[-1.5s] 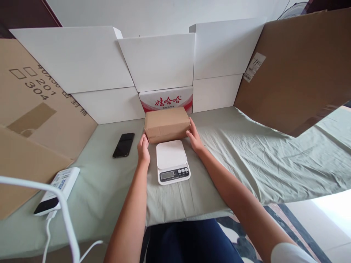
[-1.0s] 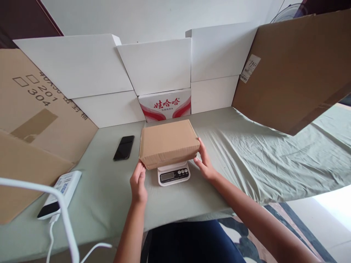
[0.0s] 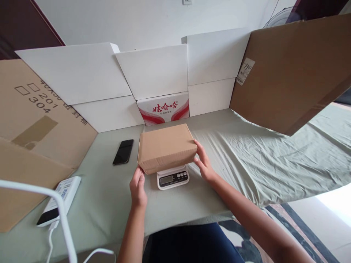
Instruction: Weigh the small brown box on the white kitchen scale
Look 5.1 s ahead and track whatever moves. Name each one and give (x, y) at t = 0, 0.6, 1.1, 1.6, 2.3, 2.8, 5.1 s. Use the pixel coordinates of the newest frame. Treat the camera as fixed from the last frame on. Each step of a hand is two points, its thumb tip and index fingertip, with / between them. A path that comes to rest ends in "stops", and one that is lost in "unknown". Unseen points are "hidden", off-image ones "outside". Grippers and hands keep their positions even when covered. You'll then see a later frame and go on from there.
small brown cardboard box: (167, 148) (166, 128) (166, 131) (164, 131) (164, 131) (164, 141) (165, 131)
left hand: (142, 173)/(142, 162) (145, 141)/(147, 138) (141, 141)/(143, 138) (145, 141)/(148, 140) (146, 142)/(149, 140) (138, 163)/(139, 153) (149, 144)/(150, 141)
right hand: (194, 158)/(192, 141) (181, 132)/(184, 121) (183, 134)/(187, 123) (179, 138)/(183, 124) (178, 139)/(183, 123) (186, 153)/(190, 132) (183, 133)/(183, 123)

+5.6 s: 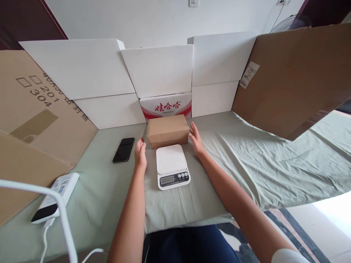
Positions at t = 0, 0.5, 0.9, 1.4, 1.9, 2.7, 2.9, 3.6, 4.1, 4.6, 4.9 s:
small brown cardboard box: (168, 130) (168, 130) (168, 130) (169, 127) (172, 145) (170, 148) (170, 148) (170, 146) (168, 126) (168, 130) (168, 130)
left hand: (144, 142)/(143, 137) (149, 142)/(149, 137) (150, 142)/(150, 136) (154, 144)/(152, 136) (152, 172)/(145, 157) (149, 175)/(143, 161) (150, 175)/(143, 161) (149, 173)/(143, 158) (153, 141)/(151, 136) (148, 142)/(148, 138) (145, 142)/(145, 138)
right hand: (189, 133)/(191, 122) (187, 134)/(189, 123) (185, 136)/(186, 124) (185, 137)/(191, 122) (196, 160)/(203, 140) (195, 160)/(199, 140) (195, 160)/(198, 140) (196, 157)/(198, 139) (187, 133)/(189, 121) (185, 134)/(189, 122) (186, 135)/(190, 124)

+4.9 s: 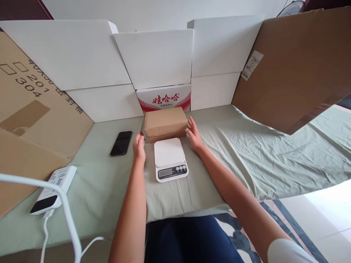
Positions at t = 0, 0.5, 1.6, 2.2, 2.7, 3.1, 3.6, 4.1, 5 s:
small brown cardboard box: (166, 123) (166, 121) (169, 140) (169, 141) (169, 141) (163, 119) (164, 124) stops
left hand: (143, 135)/(143, 131) (138, 136)/(146, 129) (139, 171)/(143, 155) (140, 169)/(142, 154) (142, 168)/(143, 154) (141, 141)/(142, 134) (147, 135)/(148, 133) (134, 134)/(132, 132) (151, 136)/(151, 130)
right hand: (185, 128)/(189, 117) (183, 131)/(190, 115) (191, 158)/(201, 137) (191, 158)/(199, 137) (194, 157)/(199, 136) (187, 133)/(190, 115) (181, 129)/(183, 118) (188, 129)/(190, 116) (179, 133)/(184, 116)

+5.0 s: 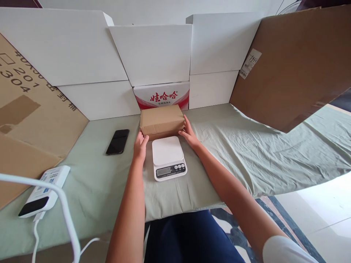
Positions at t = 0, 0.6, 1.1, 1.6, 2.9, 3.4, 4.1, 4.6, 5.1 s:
small brown cardboard box: (162, 122) (166, 126) (167, 135) (166, 136) (166, 136) (166, 137) (160, 118) stops
left hand: (149, 134)/(149, 127) (149, 154)/(138, 139) (148, 162)/(138, 147) unknown
right hand: (178, 131)/(183, 114) (188, 147)/(198, 123) (191, 149)/(195, 130) (191, 149)/(195, 132) (197, 143)/(196, 128) (196, 145)/(198, 127) (181, 120)/(180, 111) (190, 120)/(192, 111) (178, 125)/(181, 113)

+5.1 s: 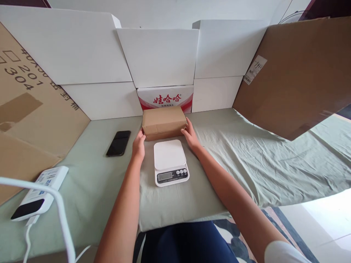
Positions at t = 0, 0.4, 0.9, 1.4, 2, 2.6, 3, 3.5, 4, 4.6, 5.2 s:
small brown cardboard box: (165, 123) (164, 121) (173, 139) (170, 142) (170, 143) (167, 119) (164, 122) (165, 124) (165, 124) (173, 136) (168, 142)
right hand: (181, 128)/(184, 117) (180, 131)/(184, 116) (199, 159)/(205, 138) (197, 157)/(199, 137) (198, 154)/(199, 135) (194, 131)/(195, 114) (183, 126)/(185, 116) (194, 123)/(197, 115) (184, 128)/(186, 116) (200, 152)/(206, 132) (196, 154)/(198, 134)

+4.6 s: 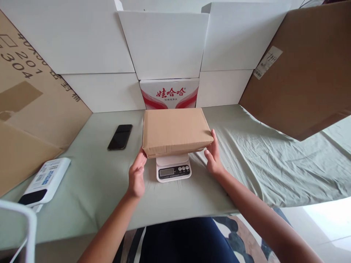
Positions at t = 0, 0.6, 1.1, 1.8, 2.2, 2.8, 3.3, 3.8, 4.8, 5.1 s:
small brown cardboard box: (177, 132) (170, 138) (171, 138) (170, 134) (169, 118) (168, 119) (168, 116) (173, 137) (170, 138) (171, 133)
left hand: (143, 163)/(144, 145) (140, 168)/(139, 151) (139, 168)/(137, 151) (141, 162)/(138, 144) (146, 127)/(147, 120) (135, 129)/(133, 121) (150, 132)/(149, 120) (144, 171)/(142, 152) (136, 165)/(129, 146) (143, 156)/(141, 139)
right hand: (204, 150)/(211, 129) (199, 152)/(203, 131) (202, 151)/(206, 130) (202, 144)/(202, 125) (190, 120)/(190, 109) (197, 119)/(198, 110) (191, 121)/(191, 109) (202, 157)/(206, 135) (207, 148)/(208, 129) (203, 144)/(201, 125)

